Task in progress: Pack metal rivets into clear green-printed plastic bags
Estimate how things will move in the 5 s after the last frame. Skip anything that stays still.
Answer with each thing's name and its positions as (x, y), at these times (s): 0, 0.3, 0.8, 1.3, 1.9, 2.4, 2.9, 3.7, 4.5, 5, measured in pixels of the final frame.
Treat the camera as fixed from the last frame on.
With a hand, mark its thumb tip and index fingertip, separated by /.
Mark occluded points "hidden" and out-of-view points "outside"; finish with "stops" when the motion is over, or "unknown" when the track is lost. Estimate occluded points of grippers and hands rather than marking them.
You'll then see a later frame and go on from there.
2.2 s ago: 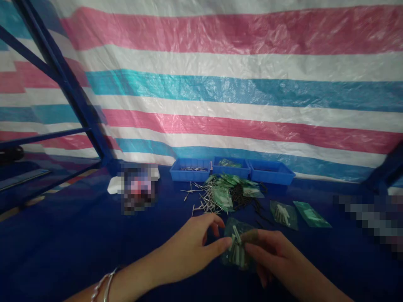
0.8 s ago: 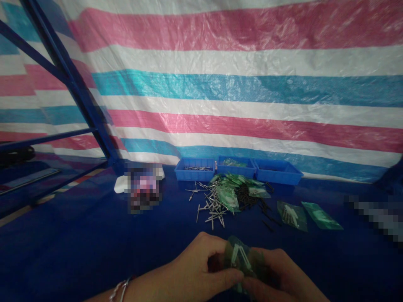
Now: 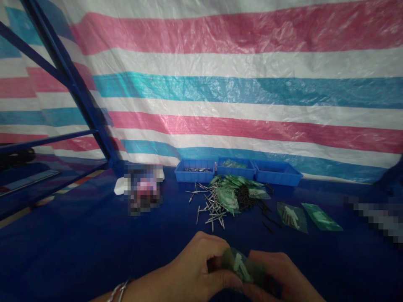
clear green bag of rivets: (242, 268) (242, 266) (240, 269) (233, 252) (231, 243) (225, 232) (242, 277) (241, 266) (239, 253) (232, 160)
left hand: (249, 285)/(234, 288) (248, 279)/(241, 282) (245, 276)/(237, 286) (236, 252)/(225, 268) (236, 243)/(231, 254) (224, 233)/(224, 242) (236, 267)/(240, 270) (249, 277)/(237, 285) (239, 257)/(230, 267) (219, 229)/(222, 226)
right hand: (238, 280)/(252, 295) (242, 283)/(253, 296) (242, 288)/(254, 296) (238, 291)/(239, 267) (241, 263)/(237, 260) (247, 239)/(241, 273) unknown

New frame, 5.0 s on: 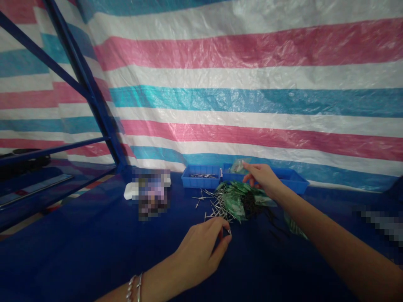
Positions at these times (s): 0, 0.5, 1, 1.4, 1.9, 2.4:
clear green bag of rivets: hidden hidden (245, 203) (257, 216) (261, 249) (263, 251)
left hand: (227, 236)/(230, 232) (236, 265)/(237, 247) (239, 273)/(240, 245) (234, 246)/(233, 229) unknown
right hand: (243, 165)/(243, 176) (238, 213)/(237, 203) (242, 205)/(239, 207) (266, 212)/(261, 220) (271, 240)/(270, 257) (274, 246)/(269, 259)

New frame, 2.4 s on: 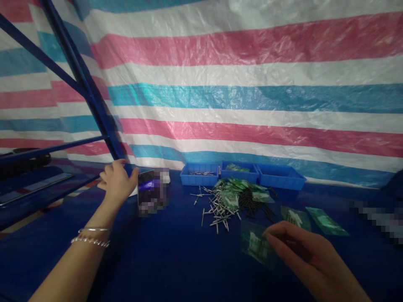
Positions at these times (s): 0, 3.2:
clear green bag of rivets: (258, 244) (256, 256)

